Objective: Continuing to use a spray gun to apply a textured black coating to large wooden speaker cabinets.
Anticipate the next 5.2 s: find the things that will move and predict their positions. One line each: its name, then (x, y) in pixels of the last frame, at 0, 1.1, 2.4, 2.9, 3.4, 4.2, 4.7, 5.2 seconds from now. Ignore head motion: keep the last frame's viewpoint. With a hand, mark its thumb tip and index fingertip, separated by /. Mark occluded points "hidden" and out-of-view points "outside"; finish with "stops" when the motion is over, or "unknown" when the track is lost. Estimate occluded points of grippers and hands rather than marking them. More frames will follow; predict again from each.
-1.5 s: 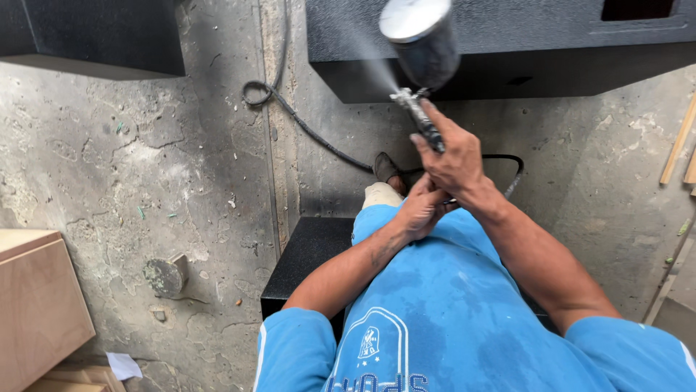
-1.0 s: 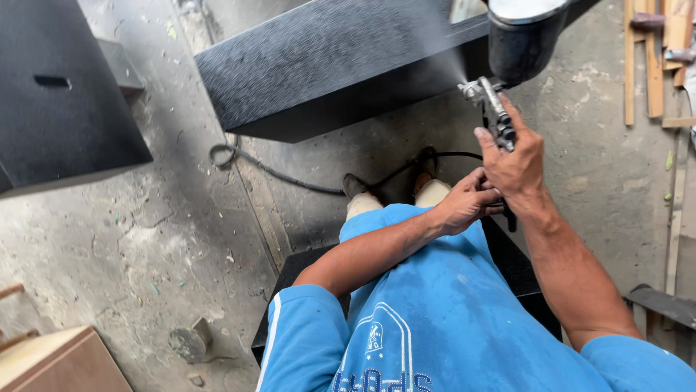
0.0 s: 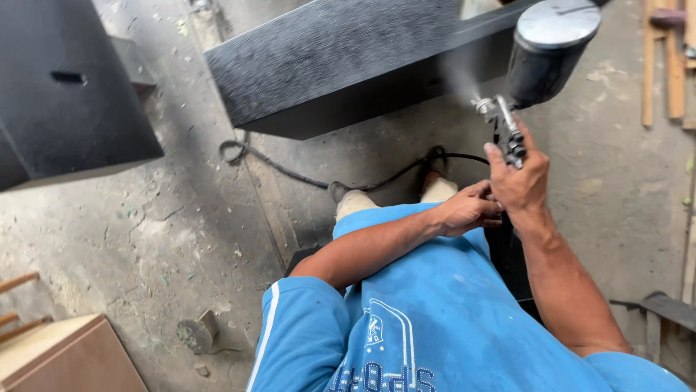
metal spray gun with paint cup: (508, 120) (329, 163) outside outside outside outside outside outside
black air hose: (468, 157) (408, 195) (607, 152) outside outside outside hidden hidden
round metal cup lid: (558, 23) (303, 96) outside hidden hidden outside outside outside
left hand: (508, 213)/(508, 199) (376, 232)/(384, 211) (604, 209)/(609, 205) outside outside outside outside outside
right hand: (492, 150)/(514, 124) (327, 191)/(329, 164) (687, 140)/outside outside outside outside outside outside

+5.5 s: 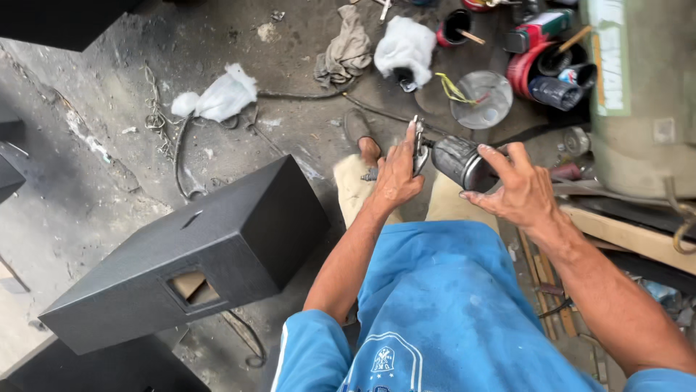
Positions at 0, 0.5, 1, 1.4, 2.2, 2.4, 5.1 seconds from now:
metal spray gun with paint cup: (422, 150) (361, 41) (340, 24) (347, 17) (371, 2) (373, 2) (396, 1)
round metal cup lid: (482, 169) (486, 3) outside outside hidden hidden hidden
left hand: (417, 183)/(411, 128) (363, 74)/(348, 33) (350, 44)/(326, 14) (358, 43)/(334, 11) (373, 30)/outside (377, 29)/outside (399, 24)/outside
right hand: (472, 202)/(482, 155) (469, 31)/outside outside (416, 1)/outside outside outside unknown

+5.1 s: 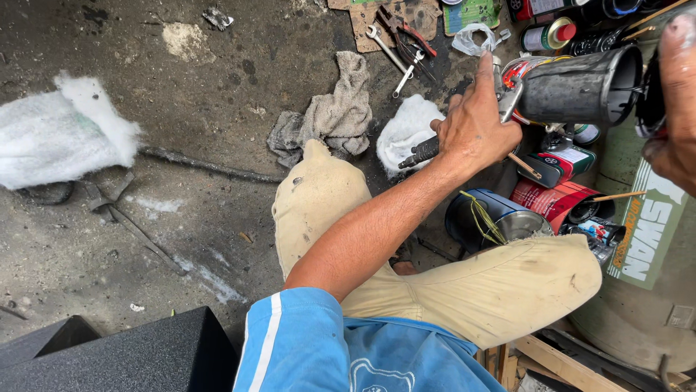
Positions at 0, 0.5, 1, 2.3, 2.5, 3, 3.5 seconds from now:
metal spray gun with paint cup: (511, 98) (517, 95) (452, 66) (459, 113) (629, 192) outside outside
open can of black paint: hidden (668, 94) (583, 59) (499, 81) (499, 81) hidden hidden
left hand: (510, 137)/(480, 57) (511, 135)/(488, 54) (458, 114)/(428, 33) (461, 166)/(439, 92) (634, 271)/(599, 148) outside outside

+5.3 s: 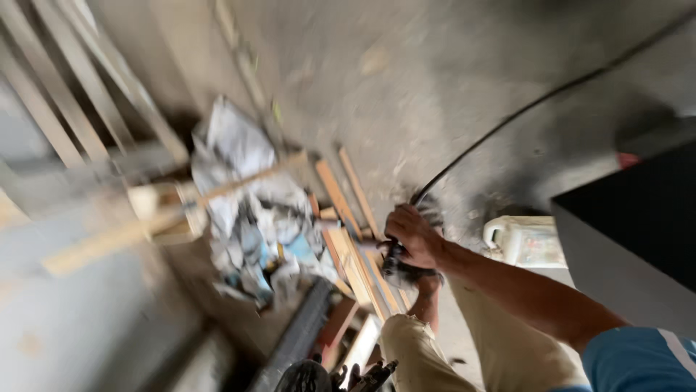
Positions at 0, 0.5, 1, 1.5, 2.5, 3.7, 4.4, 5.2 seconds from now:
metal spray gun with paint cup: hidden (381, 279) hidden hidden hidden outside outside outside
black air hose: (478, 144) outside outside outside outside outside (559, 122) outside
round metal cup lid: hidden (138, 187) hidden hidden hidden outside hidden hidden

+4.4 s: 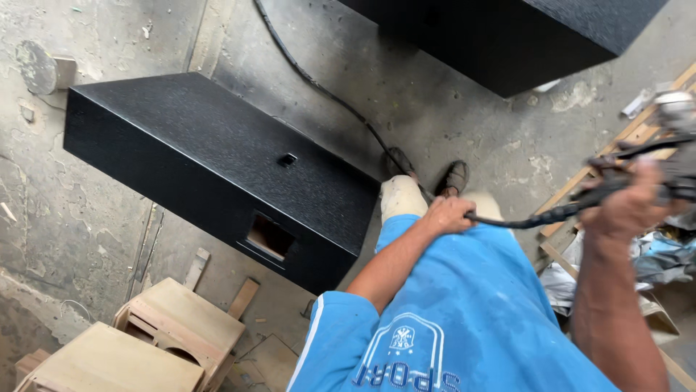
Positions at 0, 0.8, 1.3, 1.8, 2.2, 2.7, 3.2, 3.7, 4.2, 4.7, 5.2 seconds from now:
metal spray gun with paint cup: (669, 158) (487, 136) (418, 128) (276, 38) (254, 12) (274, 24) (340, 65) (417, 118) (464, 147) (368, 74) (261, 4)
black air hose: (478, 219) (349, 105) (273, 86) (200, 43) (164, 18) (177, 31) (227, 75) (284, 112) (310, 122) (228, 79) (135, 21)
round metal cup lid: hidden hidden (487, 103) outside outside outside (384, 34) (462, 98) (438, 73) (412, 45) outside
left hand: (477, 227)/(472, 225) (311, 82)/(293, 75) (247, 69)/(241, 62) (187, 29)/(175, 20) (151, 8)/outside (165, 22)/(155, 11) (211, 65)/(202, 52) (269, 108)/(257, 93) (294, 120)/(288, 113) (207, 71)/(202, 63) (113, 13)/(113, 8)

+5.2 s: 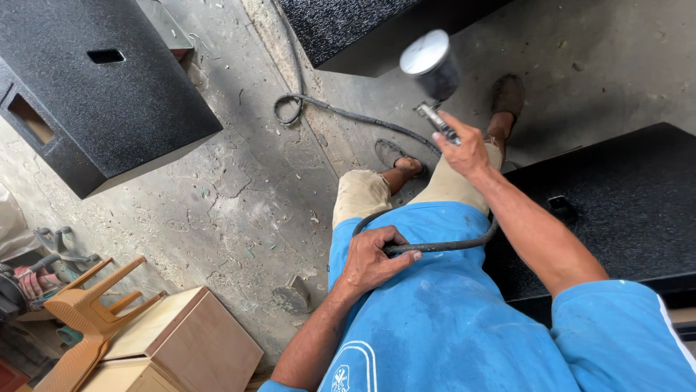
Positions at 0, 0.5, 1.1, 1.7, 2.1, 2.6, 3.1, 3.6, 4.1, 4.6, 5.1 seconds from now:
metal spray gun with paint cup: (438, 119) (474, 92) outside outside (465, 99) (310, 75) outside outside outside outside outside
black air hose: (433, 247) (460, 243) (661, 196) (609, 207) (396, 266) (258, 293) (125, 162) outside outside hidden hidden
round metal cup lid: (424, 52) (466, 11) outside outside outside outside outside hidden hidden hidden hidden
left hand: (419, 259)/(409, 255) (439, 257)/(428, 253) (632, 216)/(619, 210) (572, 223)/(551, 215) (372, 279)/(361, 266) (243, 306)/(231, 289) (102, 168)/(98, 153) outside outside unknown
right hand: (437, 143)/(440, 121) (468, 116)/(475, 93) outside outside (460, 134)/(470, 108) (320, 110)/(314, 86) outside outside outside outside outside

